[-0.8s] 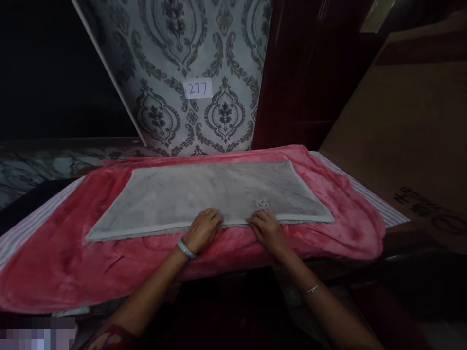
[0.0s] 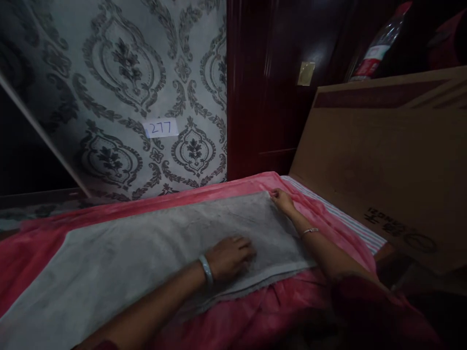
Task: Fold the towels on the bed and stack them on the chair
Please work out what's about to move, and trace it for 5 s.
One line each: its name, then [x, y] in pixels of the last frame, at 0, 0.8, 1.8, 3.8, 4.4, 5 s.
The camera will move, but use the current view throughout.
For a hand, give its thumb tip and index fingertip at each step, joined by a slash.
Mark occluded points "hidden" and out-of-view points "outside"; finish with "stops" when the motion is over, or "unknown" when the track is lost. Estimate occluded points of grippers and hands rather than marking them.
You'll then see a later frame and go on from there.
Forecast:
grey towel: [164, 258] [166, 257] [166, 246] [211, 251] [199, 257] [195, 268]
left hand: [246, 267]/[256, 258] [263, 283]/[276, 263] [265, 281]/[278, 265] outside/[101, 335] [100, 349]/[120, 330] [194, 313]/[193, 321]
right hand: [271, 198]/[268, 193] [263, 193]/[259, 190] [299, 223]/[299, 227] [271, 251]/[265, 234] [268, 249]/[264, 232] unknown

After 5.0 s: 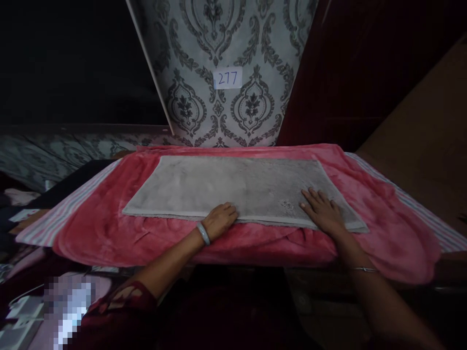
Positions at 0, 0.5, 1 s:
left hand: [235, 218]/[233, 223] [208, 200]/[204, 185] [176, 197]/[173, 185]

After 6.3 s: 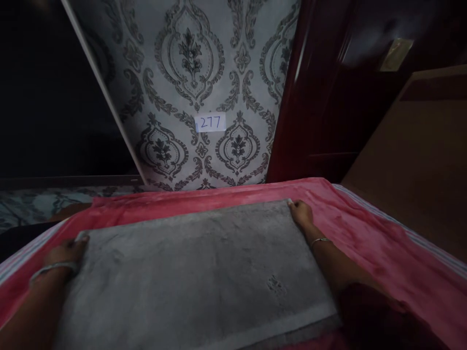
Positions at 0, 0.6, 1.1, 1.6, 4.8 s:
grey towel: [197, 277] [209, 309] [209, 309] [209, 309] [274, 292]
right hand: [289, 201]/[289, 205] [265, 226]/[263, 214] [290, 263]/[281, 241] [243, 344]/[229, 312] unknown

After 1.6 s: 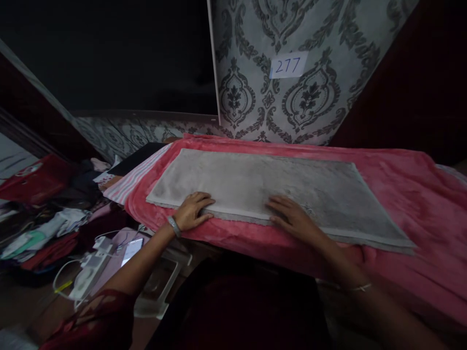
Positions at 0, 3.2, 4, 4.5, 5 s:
grey towel: [266, 193] [306, 187] [300, 191] [290, 192] [295, 189]
left hand: [210, 213]/[214, 202] [325, 199]/[319, 195] [239, 193]/[237, 182] [299, 234]/[313, 222] [242, 204]/[241, 200]

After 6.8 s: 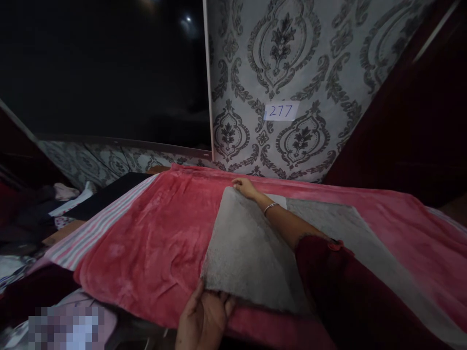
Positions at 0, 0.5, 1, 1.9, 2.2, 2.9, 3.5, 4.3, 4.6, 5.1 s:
grey towel: [285, 251] [299, 254] [316, 267] [308, 254] [311, 259] [311, 251] [308, 249] [303, 249] stops
left hand: [206, 280]/[215, 255] [217, 267]/[228, 254] [226, 270]/[228, 265] [230, 312]/[237, 304] [276, 230]/[272, 214] unknown
right hand: [233, 187]/[230, 185] [289, 215]/[292, 222] [284, 226]/[292, 234] [287, 236]/[291, 220] [291, 242]/[291, 222] [291, 253]/[302, 264] [296, 262]/[289, 240] [254, 224]/[257, 205] [257, 224]/[265, 210] [275, 251]/[282, 230]

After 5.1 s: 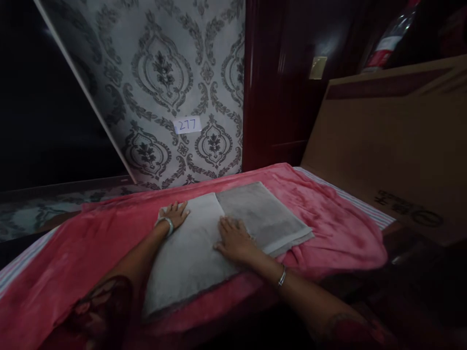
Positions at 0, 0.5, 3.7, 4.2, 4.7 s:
grey towel: [223, 233] [223, 233] [197, 250] stops
left hand: [189, 211]/[185, 203] [217, 211]/[214, 201] [185, 198]/[186, 193] [202, 211]/[196, 202] [197, 224]/[193, 211]
right hand: [212, 246]/[217, 226] [255, 243]/[249, 232] [191, 253]/[186, 234] [189, 282]/[175, 260] [212, 290]/[199, 262]

